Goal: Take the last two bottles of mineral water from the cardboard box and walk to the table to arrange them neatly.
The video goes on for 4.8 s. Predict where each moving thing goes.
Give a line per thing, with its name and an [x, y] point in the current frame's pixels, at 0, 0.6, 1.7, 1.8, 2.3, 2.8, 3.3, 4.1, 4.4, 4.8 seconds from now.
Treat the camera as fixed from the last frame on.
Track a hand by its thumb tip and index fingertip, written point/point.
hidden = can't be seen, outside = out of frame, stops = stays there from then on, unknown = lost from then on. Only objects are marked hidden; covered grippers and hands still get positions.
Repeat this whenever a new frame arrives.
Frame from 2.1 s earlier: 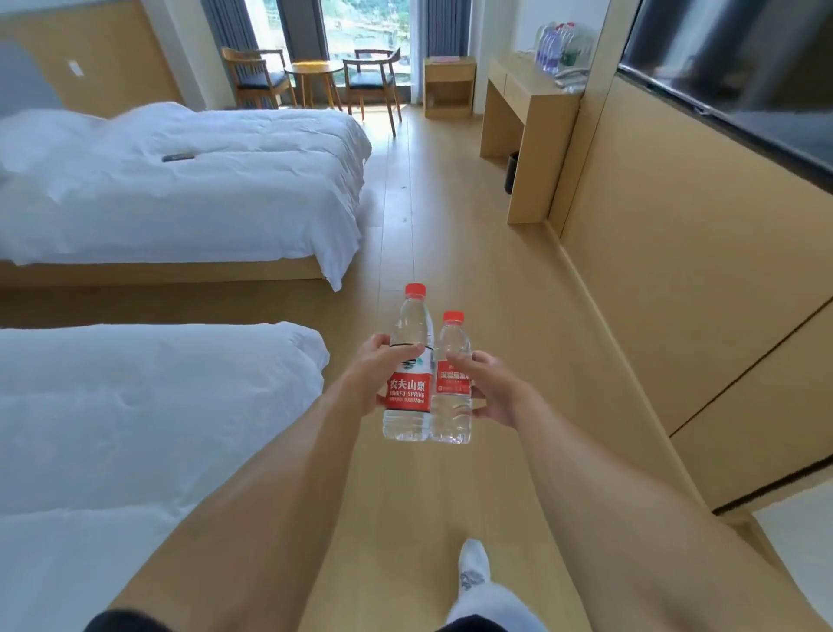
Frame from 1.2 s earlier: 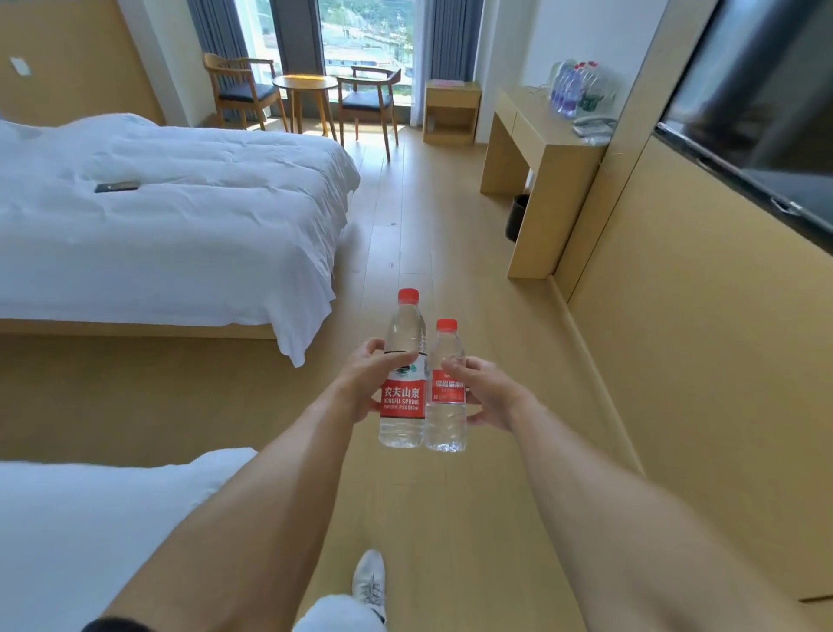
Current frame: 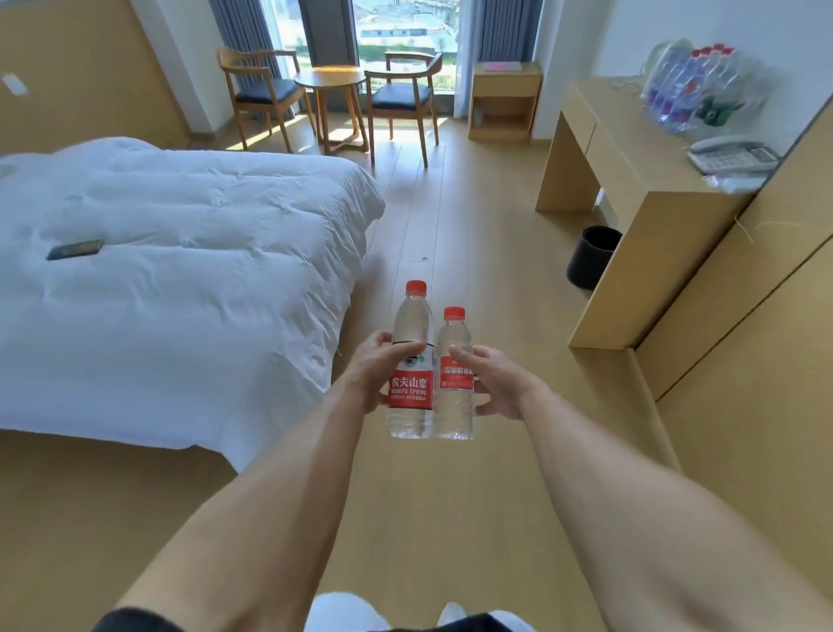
tall red-capped water bottle: [413, 367] [485, 265] [478, 142] [479, 139] [520, 123] [588, 115] [640, 104] [681, 115] [683, 114] [688, 105]
short red-capped water bottle: [454, 375] [512, 258] [499, 132] [501, 130] [534, 110] [593, 101] [643, 95] [685, 112] stops
left hand: [428, 346]/[409, 340] [496, 237]/[485, 240] [490, 115]/[481, 121] [492, 112]/[482, 119] [529, 99]/[525, 104] [596, 91]/[597, 95] [644, 82]/[650, 85] [674, 99]/[690, 92] [678, 96]/[699, 86] [694, 84]/[709, 73]
right hand: [445, 350]/[446, 360] [509, 236]/[512, 250] [499, 116]/[496, 130] [500, 114]/[497, 127] [535, 96]/[537, 108] [600, 88]/[600, 97] [649, 81]/[654, 90] [678, 108]/[702, 107] [681, 108]/[702, 110] [689, 104]/[709, 99]

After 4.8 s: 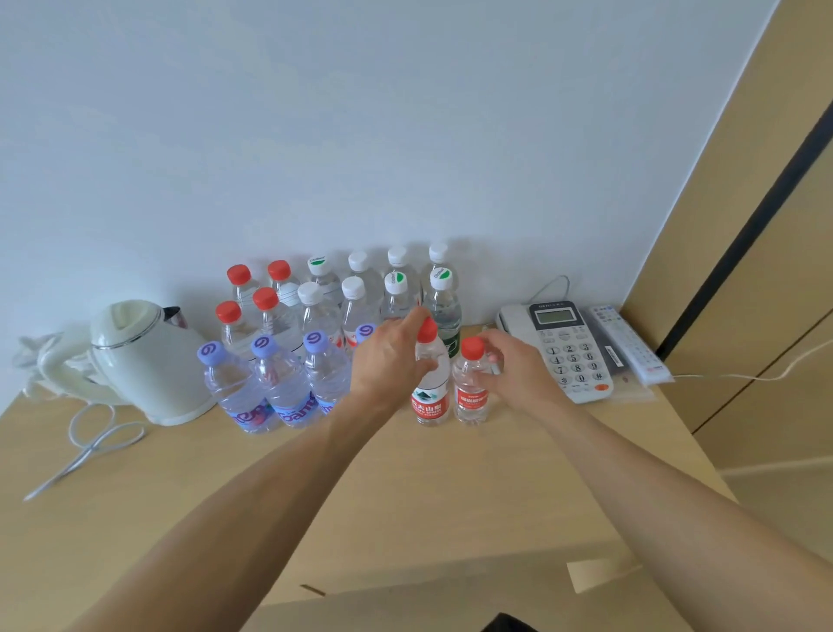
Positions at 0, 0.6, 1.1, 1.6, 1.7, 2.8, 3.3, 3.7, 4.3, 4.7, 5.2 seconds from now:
short red-capped water bottle: [472, 384] [459, 364] stops
purple-capped water bottle: [367, 358] [380, 374] stops
left hand: [435, 359]/[423, 325] [427, 340]/[411, 314] [413, 324]/[412, 320] [417, 324]/[409, 310] [415, 321]/[409, 308] [412, 323]/[406, 315] [412, 324]/[407, 316] [413, 320]/[408, 316] [375, 342]/[361, 325] [368, 340]/[362, 318] [320, 345]/[312, 333]
right hand: [465, 380]/[470, 345] [458, 357]/[461, 330] [458, 355]/[461, 331] [458, 356]/[461, 333] [458, 357]/[462, 334] [458, 363]/[465, 337] [456, 362]/[465, 340] stops

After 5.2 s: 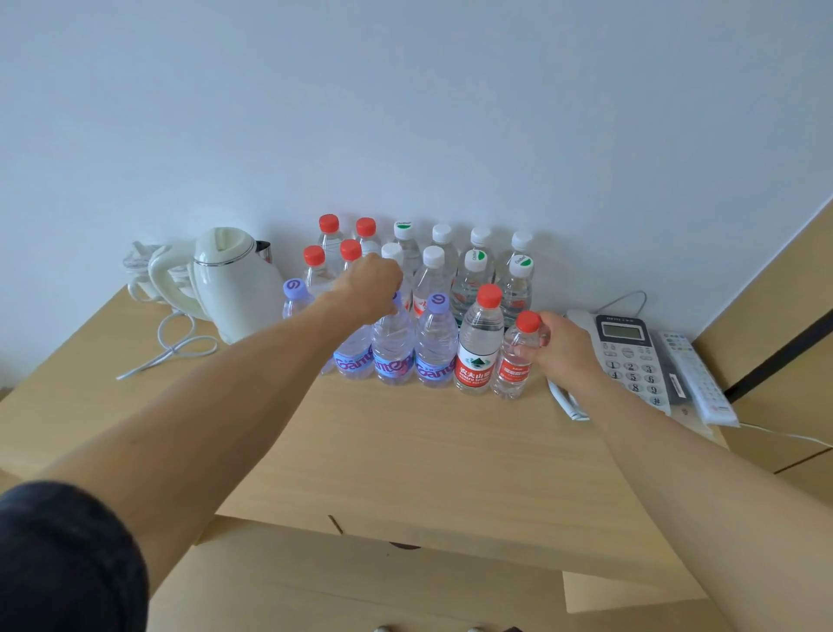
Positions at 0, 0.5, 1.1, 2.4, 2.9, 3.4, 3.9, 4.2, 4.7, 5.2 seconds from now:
left hand: [393, 304]/[386, 291] [390, 306]/[392, 276] [401, 302]/[392, 285] [298, 273]/[301, 261] [309, 299]/[291, 295] [313, 298]/[286, 294] [290, 294]/[282, 302] [294, 293]/[282, 301] [294, 288]/[288, 291] [298, 284]/[307, 276]
right hand: [514, 346]/[528, 330] [514, 348]/[527, 326] [513, 350]/[527, 327] [514, 351]/[526, 330] [513, 352]/[525, 329] [513, 353]/[525, 332] [515, 351]/[526, 332] [515, 351]/[525, 329] [512, 348]/[527, 327] [514, 335]/[517, 302]

